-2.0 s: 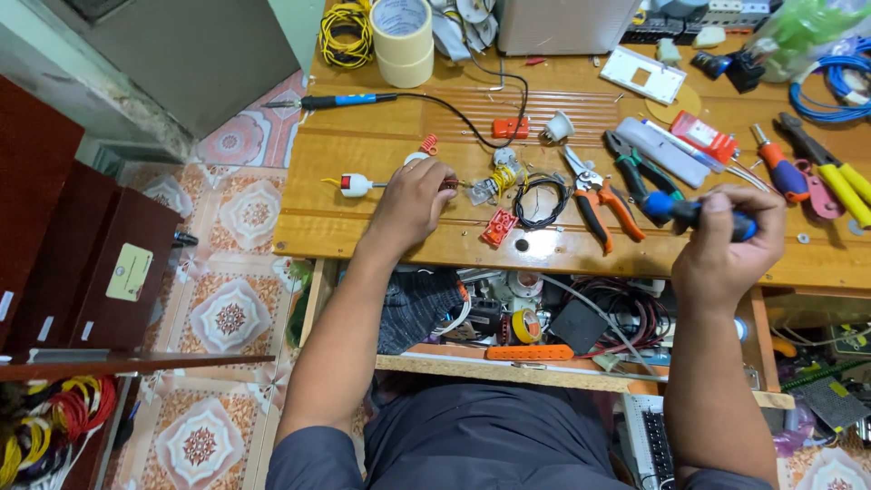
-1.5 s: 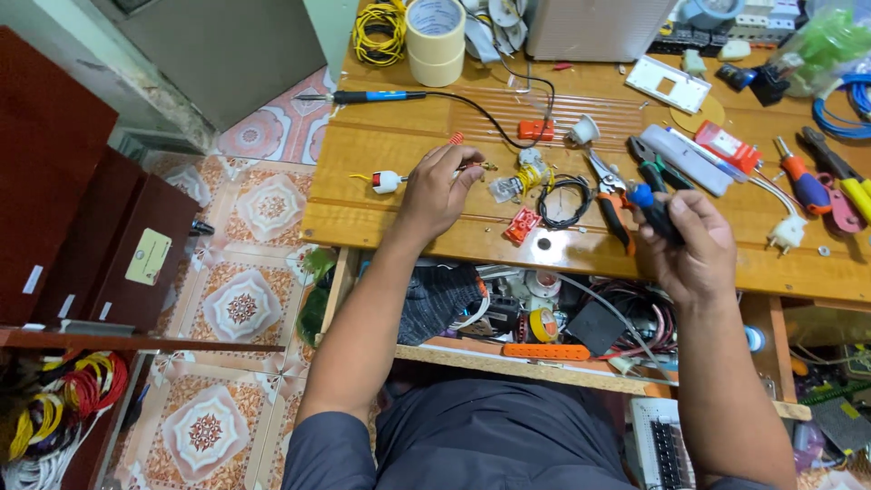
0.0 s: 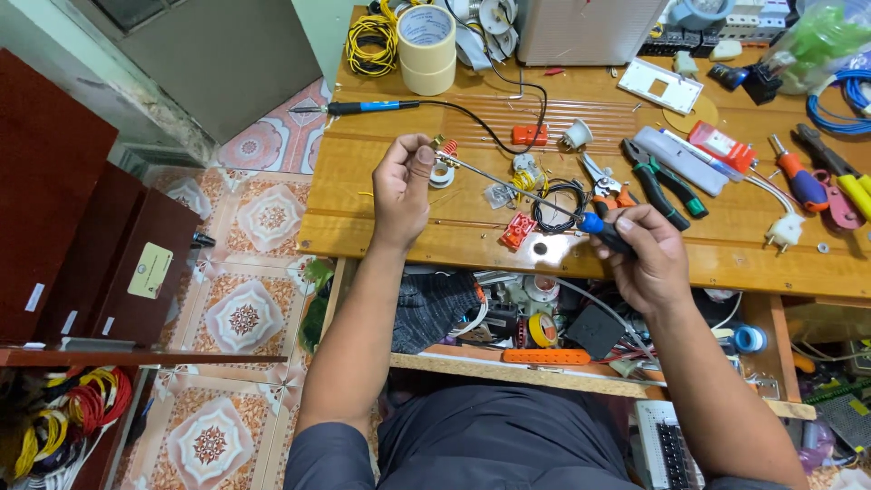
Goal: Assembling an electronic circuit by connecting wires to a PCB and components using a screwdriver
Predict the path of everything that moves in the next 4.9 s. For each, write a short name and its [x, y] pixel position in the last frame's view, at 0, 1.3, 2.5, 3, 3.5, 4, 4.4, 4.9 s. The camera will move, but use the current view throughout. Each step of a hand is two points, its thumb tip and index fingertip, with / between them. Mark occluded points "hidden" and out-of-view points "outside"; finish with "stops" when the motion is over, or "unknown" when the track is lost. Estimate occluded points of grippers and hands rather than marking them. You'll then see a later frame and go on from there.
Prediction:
long screwdriver with blue and black handle: [591, 223] [587, 224] [591, 223] [583, 231] [585, 232] [583, 235] [578, 244] [703, 179]
small brass terminal piece: [437, 146] [435, 145] [436, 145] [425, 141] [418, 141] [417, 144] [419, 145] [468, 160]
left hand: [423, 147]/[432, 145] [423, 147]/[430, 145] [427, 151]/[436, 146] [422, 148]/[430, 142] [417, 147]/[425, 139] [415, 148]/[422, 140] [419, 150]/[426, 143] [466, 168]/[464, 169]
right hand: [617, 222]/[620, 223] [615, 222]/[617, 223] [618, 222]/[619, 224] [618, 224]/[584, 228] [583, 251]/[583, 226] [608, 235]/[581, 223] [582, 245]/[562, 242] [704, 191]/[711, 184]

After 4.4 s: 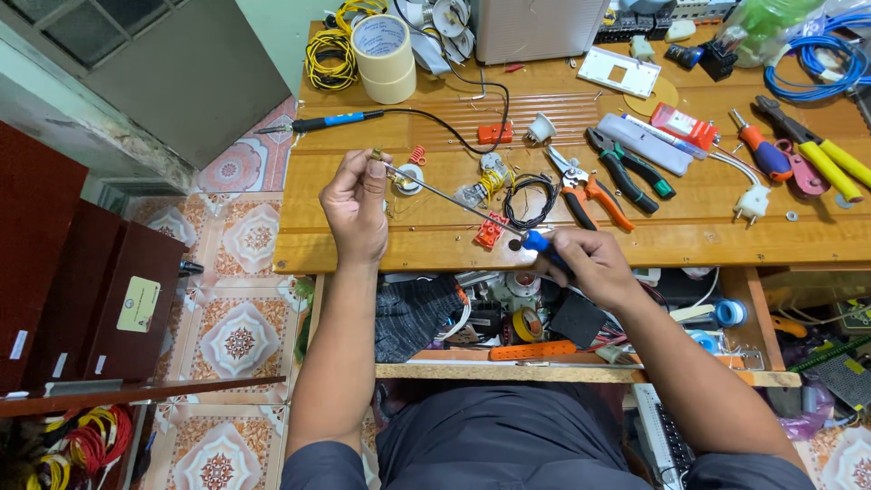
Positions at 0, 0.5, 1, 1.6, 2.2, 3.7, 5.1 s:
long screwdriver with blue and black handle: [535, 241] [659, 162] [686, 153] [651, 160] stops
small brass terminal piece: [377, 157] [428, 166] [461, 190] stops
left hand: [377, 161]/[384, 153] [426, 174]/[427, 175] [455, 192]/[454, 184] [460, 199]/[458, 188] stops
right hand: [551, 238]/[532, 237] [667, 172]/[673, 165] [691, 158]/[705, 156] [470, 202]/[468, 194] [468, 200]/[466, 192] [471, 200]/[467, 194] [473, 198]/[473, 198]

